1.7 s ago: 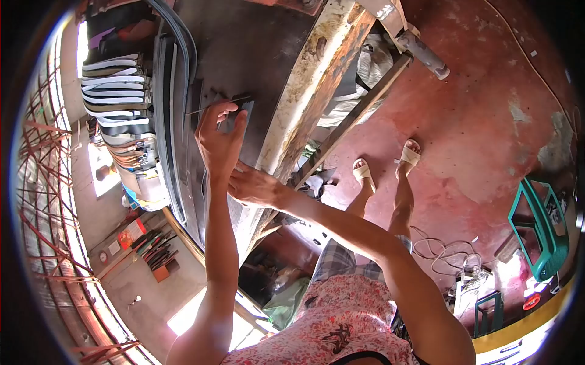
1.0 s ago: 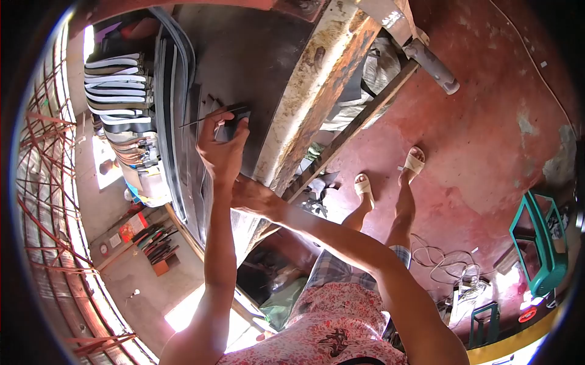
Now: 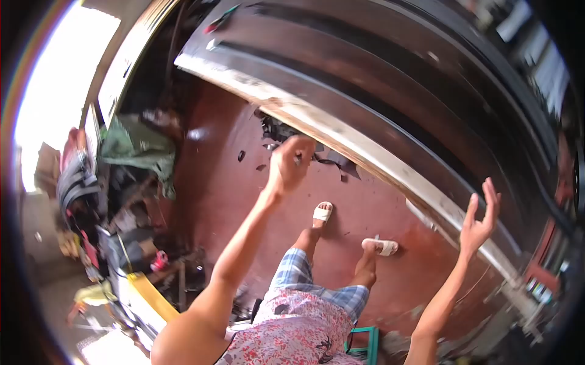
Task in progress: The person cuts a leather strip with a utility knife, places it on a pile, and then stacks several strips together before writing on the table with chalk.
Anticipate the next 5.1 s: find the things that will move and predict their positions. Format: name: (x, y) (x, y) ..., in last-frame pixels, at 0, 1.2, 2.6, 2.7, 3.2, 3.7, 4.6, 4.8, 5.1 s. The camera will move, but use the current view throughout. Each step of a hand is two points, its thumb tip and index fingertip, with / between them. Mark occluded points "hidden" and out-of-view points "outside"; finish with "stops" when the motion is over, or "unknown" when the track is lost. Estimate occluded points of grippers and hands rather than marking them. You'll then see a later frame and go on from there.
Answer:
stack of black leather strips: (384, 111) (282, 42) (297, 49) (297, 48) (297, 48) (300, 46) (309, 52) (308, 58) (326, 87)
single black leather strip: hidden hidden hidden hidden hidden hidden (224, 72) (230, 71) (243, 68)
left hand: (311, 152)/(314, 145) (214, 171)/(215, 168) (222, 56)/(221, 51) (221, 55)/(221, 51) (222, 50)/(225, 57) (225, 50)/(228, 57) (218, 71)/(217, 76) (219, 77)/(218, 81) (218, 75)/(216, 76)
right hand: (478, 195)/(486, 182) (231, 52)/(241, 44) (227, 49)/(238, 42) (228, 49)/(238, 42) (228, 49)/(237, 43) (227, 49)/(238, 43) (229, 54)/(234, 43) (227, 54)/(231, 43) (241, 57)/(247, 41)

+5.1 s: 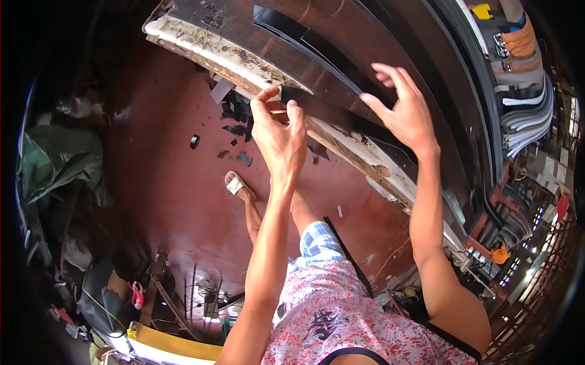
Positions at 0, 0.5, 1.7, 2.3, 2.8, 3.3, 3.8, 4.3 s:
single black leather strip: (388, 141) (389, 150) (391, 167) (389, 164) (409, 171) (440, 144) (432, 119) (444, 99)
left hand: (294, 101)/(276, 93) (302, 84)/(277, 85) (237, 70)/(236, 67) (167, 25)/(159, 22) unknown
right hand: (363, 98)/(375, 70) (389, 126)/(397, 106) (380, 141)/(398, 113) (371, 150)/(377, 141) (438, 210)/(439, 205) (494, 242)/(498, 233) (478, 215)/(486, 204) (448, 209)/(456, 195)

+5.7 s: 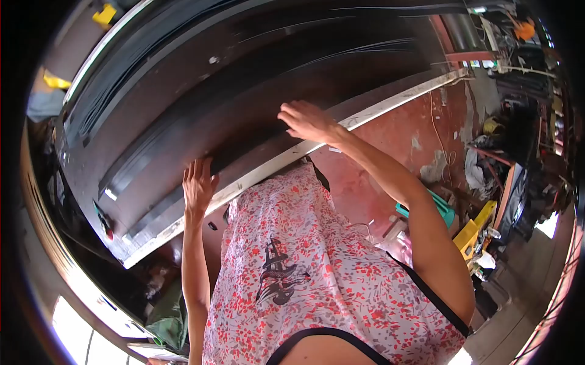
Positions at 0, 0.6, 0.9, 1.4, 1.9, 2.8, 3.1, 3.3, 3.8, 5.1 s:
stack of black leather strips: (265, 134) (300, 121) (306, 116) (304, 116) (306, 115) (294, 120) (295, 118) (316, 100) (318, 85) (365, 68)
left hand: (214, 176)/(209, 157) (204, 188)/(198, 171) (202, 188)/(197, 172) (203, 188)/(197, 171) (202, 186)/(197, 170) (208, 180)/(206, 158) (258, 148)/(260, 123) (286, 122)/(294, 97) (292, 104)/(304, 75) (394, 62)/(402, 43)
right hand: (289, 130)/(283, 117) (390, 90)/(379, 74) (416, 80)/(405, 65) (406, 83)/(396, 68) (408, 79)/(400, 66) (404, 80)/(396, 66) (402, 77)/(395, 62) (398, 74)/(392, 57) (387, 89)/(389, 75) (395, 168)/(395, 165)

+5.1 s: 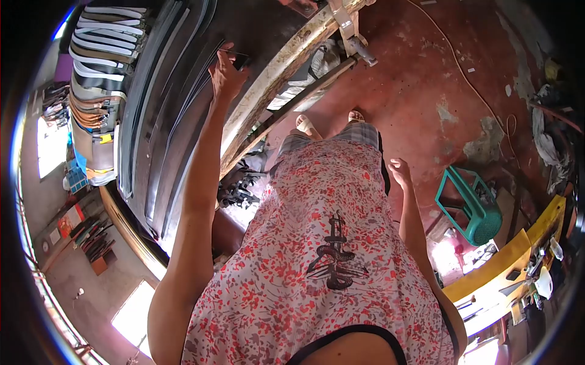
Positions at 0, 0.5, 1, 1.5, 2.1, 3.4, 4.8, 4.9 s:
stack of black leather strips: (203, 109) (204, 109) (201, 116) (203, 120) (176, 169) (159, 179) (160, 207) (161, 210)
left hand: (245, 67)/(230, 45) (248, 64)/(239, 55) (249, 64)/(243, 60) (244, 64)/(240, 60) (218, 120)/(214, 119) (220, 248)/(220, 245) (142, 234)/(140, 231) (147, 245)/(145, 241)
right hand: (387, 164)/(390, 159) (382, 144)/(383, 140) (386, 145)/(387, 142) (388, 148)/(389, 144) (356, 87)/(353, 79) (154, 218)/(148, 215) (158, 223)/(153, 223) (159, 225)/(154, 225)

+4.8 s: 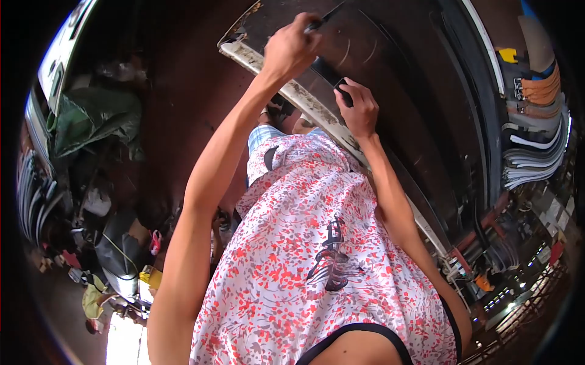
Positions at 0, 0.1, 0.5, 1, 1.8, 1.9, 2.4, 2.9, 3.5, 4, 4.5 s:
stack of black leather strips: (384, 141) (382, 147) (373, 146) (369, 153) (363, 152) stops
utility knife with red handle and teal blade: (318, 23) (306, 45) (310, 100) (325, 105) (330, 102) (326, 102) (324, 95) (317, 99) (313, 107) (314, 98) (314, 100)
left hand: (316, 35)/(315, 19) (300, 58)/(299, 43) (293, 121)/(299, 98) (308, 133)/(316, 109) (310, 133)/(317, 106) (308, 133)/(314, 107) (305, 132)/(309, 102) (293, 137)/(307, 105) (294, 140)/(301, 113) (293, 132)/(306, 105) (295, 130)/(306, 105)
right hand: (339, 91)/(345, 86) (334, 93)/(341, 89) (322, 99)/(327, 97) (323, 105)/(328, 102) (318, 108)/(322, 104) (315, 110)/(320, 104) (309, 113)/(312, 106) stops

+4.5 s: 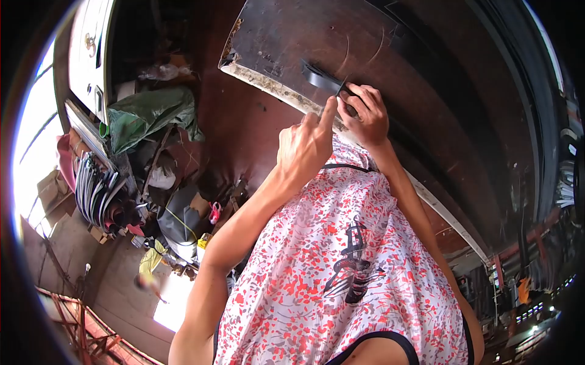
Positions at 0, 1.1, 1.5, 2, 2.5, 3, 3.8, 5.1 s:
stack of black leather strips: (402, 141) (397, 142) (399, 144) (400, 142) (400, 149) (401, 151) (417, 145) (418, 100)
utility knife with red handle and teal blade: (336, 95) (325, 107) (333, 99) (325, 110) (330, 100) (325, 107) (337, 59) (273, 67)
left hand: (326, 124)/(333, 97) (313, 139)/(324, 107) (317, 133)/(327, 104) (311, 144)/(321, 112) (314, 139)/(325, 105) (314, 138)/(323, 108) (322, 68)/(337, 57) (268, 91)/(267, 70)
right hand: (343, 99)/(345, 96) (339, 107)/(341, 99) (341, 106)/(341, 99) (343, 101)/(344, 96) (341, 104)/(341, 98) (342, 100)/(342, 95) (359, 83)/(364, 80) (343, 39)/(350, 31)

